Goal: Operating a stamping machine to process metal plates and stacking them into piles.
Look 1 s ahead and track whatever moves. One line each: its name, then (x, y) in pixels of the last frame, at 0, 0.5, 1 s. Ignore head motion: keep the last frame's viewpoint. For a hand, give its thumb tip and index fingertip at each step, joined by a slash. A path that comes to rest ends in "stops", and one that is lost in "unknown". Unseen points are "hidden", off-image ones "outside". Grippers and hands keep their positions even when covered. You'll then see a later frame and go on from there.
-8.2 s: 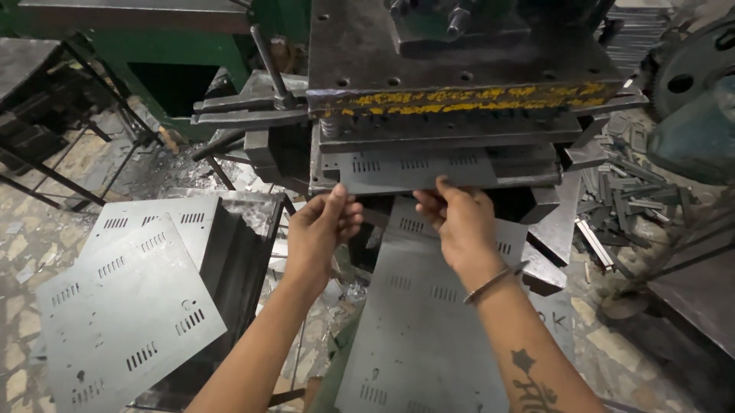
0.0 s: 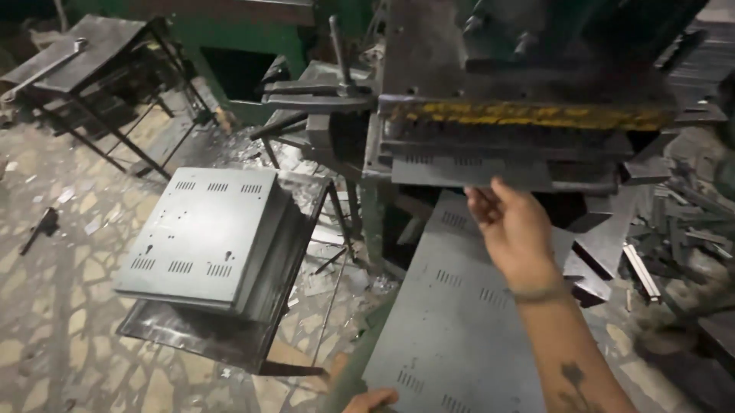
slotted grey metal plate: (471, 170) (473, 270) (474, 354)
left hand: (386, 408)/(394, 398) (350, 368)/(348, 352) (420, 347)/(401, 311)

